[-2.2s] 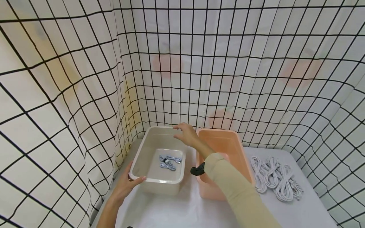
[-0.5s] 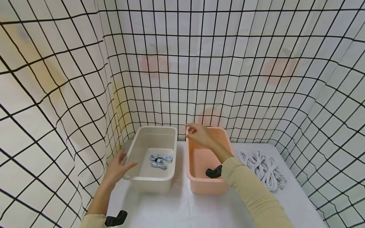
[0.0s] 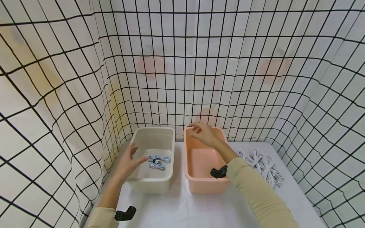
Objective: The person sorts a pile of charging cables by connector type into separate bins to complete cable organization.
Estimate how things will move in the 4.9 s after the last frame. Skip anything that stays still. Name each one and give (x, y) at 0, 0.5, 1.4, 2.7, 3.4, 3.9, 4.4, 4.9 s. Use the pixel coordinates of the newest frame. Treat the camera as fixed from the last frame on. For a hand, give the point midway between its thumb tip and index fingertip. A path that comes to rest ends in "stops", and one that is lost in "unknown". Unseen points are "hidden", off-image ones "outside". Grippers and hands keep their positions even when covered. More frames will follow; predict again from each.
left hand: (144, 149) (157, 150) (192, 160) unknown
right hand: (192, 129) (200, 130) (221, 136) (247, 147) (256, 157) (258, 162) (257, 169) (254, 174)

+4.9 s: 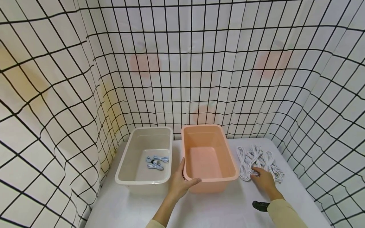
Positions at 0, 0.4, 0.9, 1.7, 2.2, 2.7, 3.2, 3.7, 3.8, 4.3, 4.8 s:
coiled white charging cable: (255, 159) (255, 159) (256, 160) (255, 158) (254, 149) (245, 136) (227, 137) (209, 140) (204, 141) (196, 163) (196, 163)
right hand: (254, 171) (254, 171) (260, 171) (263, 160) (264, 154) (257, 144) (239, 142) (218, 143) (212, 145) (206, 151) (222, 151)

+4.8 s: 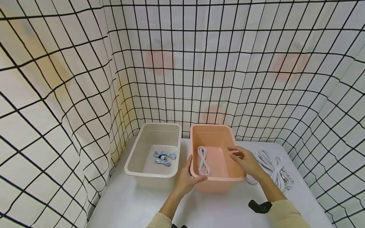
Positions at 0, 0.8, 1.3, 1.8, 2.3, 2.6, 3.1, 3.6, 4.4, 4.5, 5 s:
coiled white charging cable: (251, 164) (251, 164) (251, 164) (251, 164) (251, 164) (249, 163) (250, 163) (251, 155) (247, 142) (246, 140) (237, 139)
right hand: (231, 151) (256, 159) (262, 164) (257, 171) (257, 173) (259, 173) (260, 169) (262, 162) (257, 147) (255, 146) (248, 145)

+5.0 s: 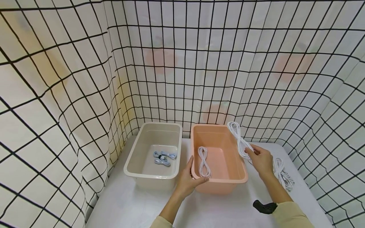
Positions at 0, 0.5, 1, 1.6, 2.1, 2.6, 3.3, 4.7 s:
coiled white charging cable: (240, 141) (231, 141) (212, 162) stops
right hand: (250, 146) (241, 145) (232, 145) (233, 146) (240, 149) (245, 149) (257, 151) (277, 168)

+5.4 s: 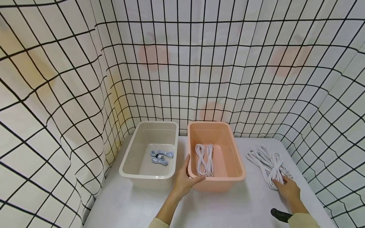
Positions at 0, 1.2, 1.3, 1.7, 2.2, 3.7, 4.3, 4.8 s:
coiled white charging cable: (275, 170) (273, 167) (271, 166) (268, 161) (263, 155) (249, 141) (238, 139) (214, 161)
right hand: (280, 177) (286, 171) (286, 169) (283, 162) (278, 156) (264, 142) (253, 140) (240, 138)

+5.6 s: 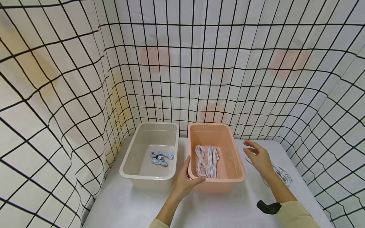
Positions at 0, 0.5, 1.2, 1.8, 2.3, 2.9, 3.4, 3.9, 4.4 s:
coiled white charging cable: (261, 169) (261, 169) (261, 169) (261, 169) (261, 169) (261, 169) (262, 167) (262, 165) (261, 158)
right hand: (246, 144) (254, 146) (264, 152) (271, 161) (271, 170) (268, 178) (270, 177) (274, 169) (273, 163)

